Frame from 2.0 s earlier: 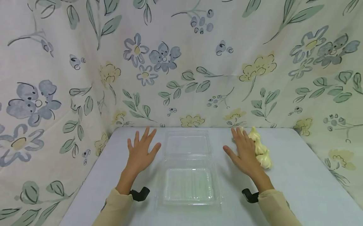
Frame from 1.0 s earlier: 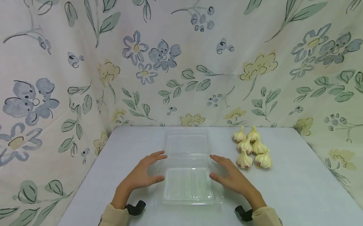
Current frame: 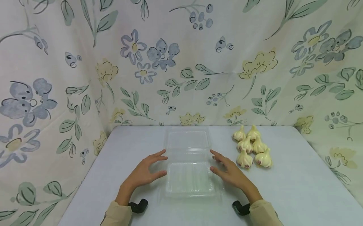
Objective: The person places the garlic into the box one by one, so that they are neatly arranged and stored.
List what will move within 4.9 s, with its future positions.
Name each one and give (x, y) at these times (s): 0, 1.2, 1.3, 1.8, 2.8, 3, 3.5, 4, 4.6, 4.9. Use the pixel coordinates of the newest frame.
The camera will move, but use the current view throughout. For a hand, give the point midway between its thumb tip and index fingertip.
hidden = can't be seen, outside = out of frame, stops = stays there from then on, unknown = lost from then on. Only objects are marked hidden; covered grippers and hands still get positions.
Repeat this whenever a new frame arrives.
right hand: (211, 160) (211, 159) (211, 159) (211, 159) (228, 153) (238, 152) (245, 155) (244, 156) (243, 158) (242, 158)

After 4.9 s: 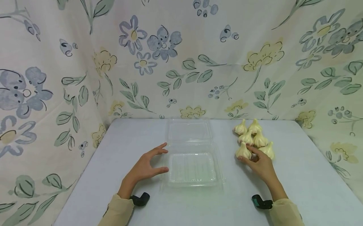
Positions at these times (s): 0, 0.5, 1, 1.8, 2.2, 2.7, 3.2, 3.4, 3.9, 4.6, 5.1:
white garlic bulb: (243, 152) (237, 151) (231, 148) (216, 148) (208, 152) (198, 151) (185, 154) (182, 155) (178, 156) stops
right hand: (243, 152) (237, 151) (232, 148) (215, 150) (207, 153) (196, 153) (182, 155) (178, 156) (175, 158) stops

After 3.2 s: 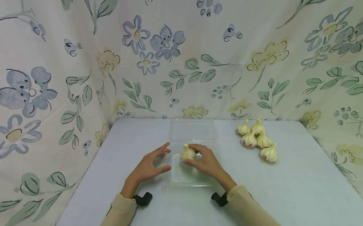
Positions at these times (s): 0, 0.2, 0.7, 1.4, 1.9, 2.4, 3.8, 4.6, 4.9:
white garlic bulb: (188, 154) (184, 154) (181, 156) (181, 158) stops
right hand: (184, 155) (180, 155) (177, 157) (177, 160) (178, 159) (177, 158) (181, 157) (193, 156) (198, 154)

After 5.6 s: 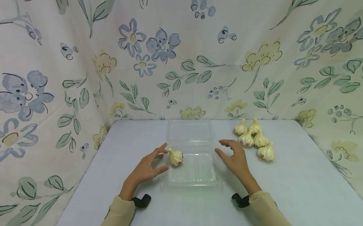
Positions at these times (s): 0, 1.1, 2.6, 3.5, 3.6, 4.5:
white garlic bulb: (265, 153) (265, 153) (265, 152) (263, 151) (262, 150) (237, 145)
right hand: (217, 147) (254, 144) (266, 151) (265, 151) (264, 150) (239, 144)

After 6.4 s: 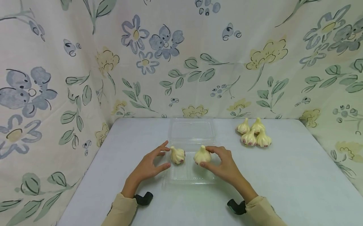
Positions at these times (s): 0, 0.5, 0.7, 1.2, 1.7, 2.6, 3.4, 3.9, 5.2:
white garlic bulb: (202, 157) (194, 163) (193, 164) (190, 165) (187, 166) (181, 171) (178, 170) stops
right hand: (202, 158) (193, 164) (191, 165) (188, 167) (185, 167) (178, 171) (176, 171) (176, 170) (188, 165)

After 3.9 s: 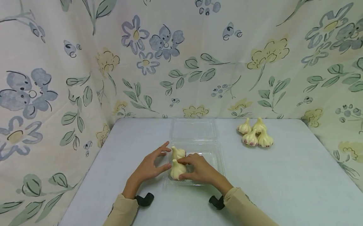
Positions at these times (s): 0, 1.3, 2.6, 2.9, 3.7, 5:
right hand: (177, 171) (188, 166) (215, 155) (223, 151) (250, 145) (268, 140)

